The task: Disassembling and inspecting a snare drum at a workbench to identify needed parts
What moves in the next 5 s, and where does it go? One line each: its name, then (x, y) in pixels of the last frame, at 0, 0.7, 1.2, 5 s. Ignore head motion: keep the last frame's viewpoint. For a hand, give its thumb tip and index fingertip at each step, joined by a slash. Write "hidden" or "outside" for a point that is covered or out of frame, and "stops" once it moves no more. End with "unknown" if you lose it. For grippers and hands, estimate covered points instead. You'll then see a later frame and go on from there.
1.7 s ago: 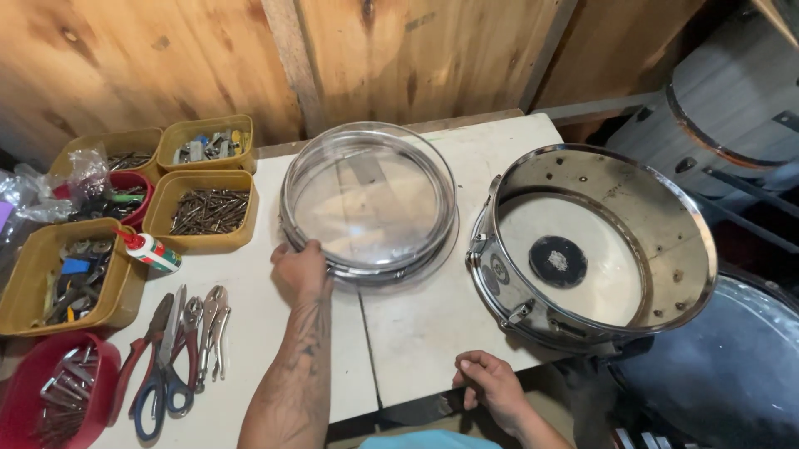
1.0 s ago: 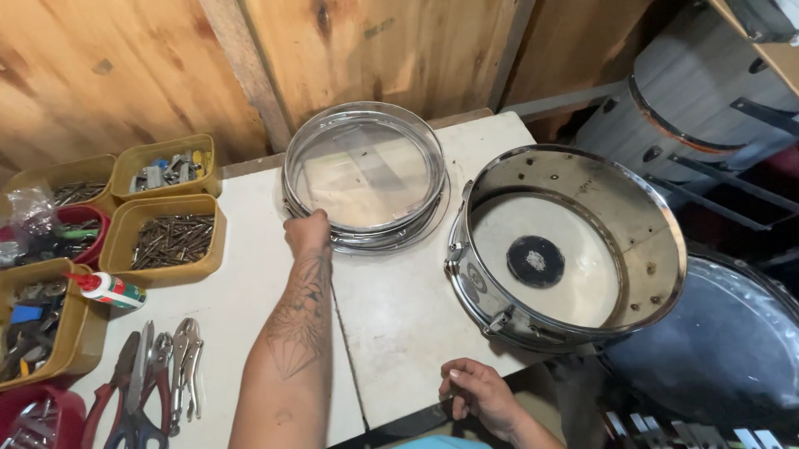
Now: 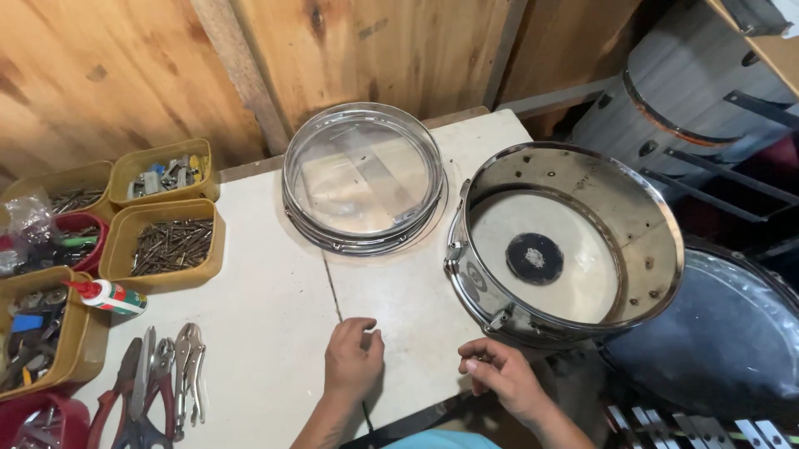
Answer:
left hand: (375, 334)/(374, 324) (381, 342)/(377, 330) (258, 288)/(227, 261) outside
right hand: (468, 365)/(461, 355) (452, 363)/(450, 355) (535, 294)/(535, 279) (525, 282)/(522, 269)

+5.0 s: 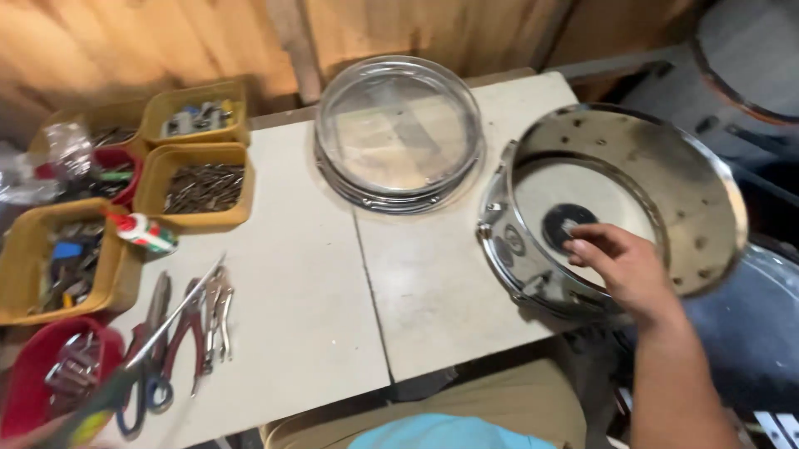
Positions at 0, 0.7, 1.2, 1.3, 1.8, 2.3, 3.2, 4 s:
chrome snare drum shell: (609, 212) (614, 212) (587, 221) (588, 220) (594, 241) stops
black and yellow screwdriver: (131, 368) (410, 348) (396, 348) (393, 348) (369, 336) (333, 321) (166, 330) (189, 300)
left hand: (125, 432)/(160, 412) (369, 381)/(384, 359) (357, 384)/(371, 358) (354, 384)/(368, 356) (335, 376)/(346, 350) (317, 351)/(311, 328) (185, 365)/(168, 351) (426, 295)/(419, 290)
right hand: (573, 246)/(569, 233) (628, 305)/(629, 289) (552, 306)/(561, 289) (548, 306)/(556, 288) (525, 319)/(545, 310) (543, 295)/(556, 279) (553, 302)/(563, 289) (622, 304)/(631, 298)

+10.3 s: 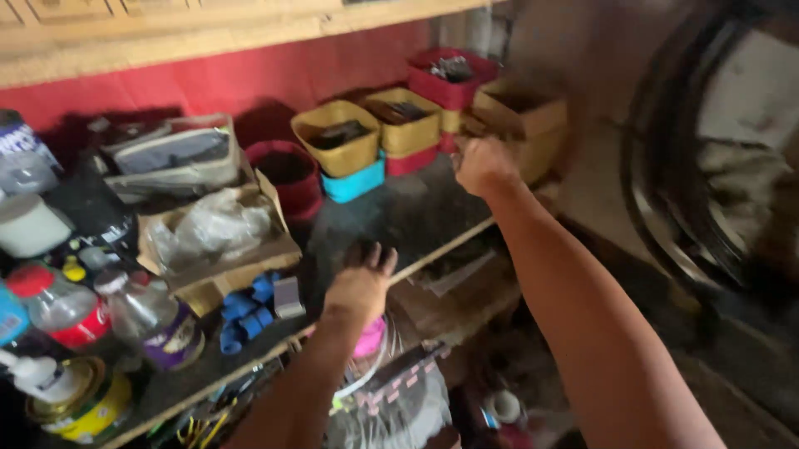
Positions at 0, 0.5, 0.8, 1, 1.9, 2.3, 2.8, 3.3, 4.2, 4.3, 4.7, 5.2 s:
red square tub of metal drum parts: (452, 75) (452, 75) (444, 70) (437, 67) (415, 68) (430, 121) (442, 291) outside outside outside hidden hidden
left hand: (382, 281)/(395, 253) (378, 284)/(394, 255) (380, 285)/(394, 257) (378, 286)/(394, 258) (382, 281)/(396, 256) (393, 290)/(395, 256) (356, 312)/(376, 298) outside outside outside unknown
right hand: (459, 155)/(467, 154) (463, 93)/(467, 101) (465, 75)/(472, 82) (461, 83)/(467, 76) (447, 71)/(447, 67) (461, 145)/(466, 134) (494, 351)/(497, 347) outside outside outside outside unknown

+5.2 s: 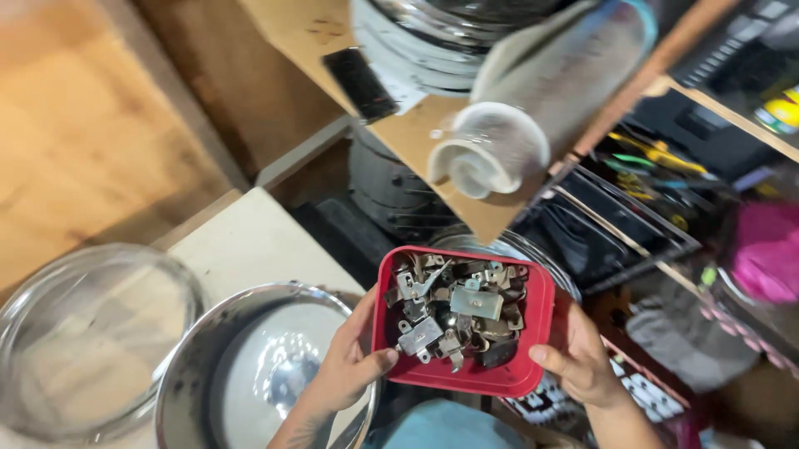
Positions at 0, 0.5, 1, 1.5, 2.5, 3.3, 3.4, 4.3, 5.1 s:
red square tub of metal drum parts: (461, 321) (402, 360) (308, 430) outside outside outside outside outside outside
left hand: (396, 350)/(395, 280) (363, 420)/(341, 365) outside outside outside outside outside outside outside
right hand: (536, 349)/(531, 286) (468, 335)/(437, 289) (413, 359)/(377, 326) (376, 334)/(356, 322) (391, 355)/(382, 342) (306, 421)/(312, 403) (298, 425)/(307, 407) (284, 443)/(304, 418) (283, 446)/(303, 417)

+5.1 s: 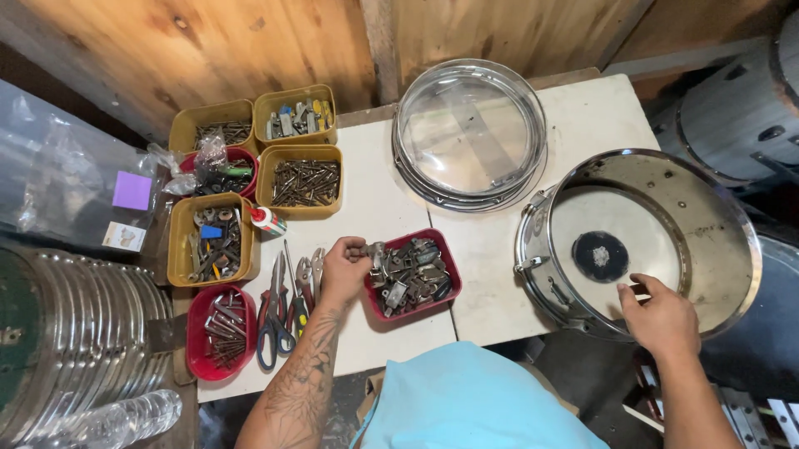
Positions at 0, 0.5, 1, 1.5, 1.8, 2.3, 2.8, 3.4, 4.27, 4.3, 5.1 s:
metal snare strainer part: hidden hidden hidden hidden (408, 254) (434, 257) (458, 269) (461, 271) (459, 269) (460, 269) (464, 277)
left hand: (372, 258)/(367, 244) (410, 274)/(394, 256) (410, 256)/(409, 250) (404, 253)/(409, 254) (414, 256)/(412, 250) (437, 268)/(433, 251) (453, 273)/(445, 242) (456, 275)/(449, 249) (455, 271)/(453, 245) (455, 271)/(453, 245) (457, 286)/(462, 269)

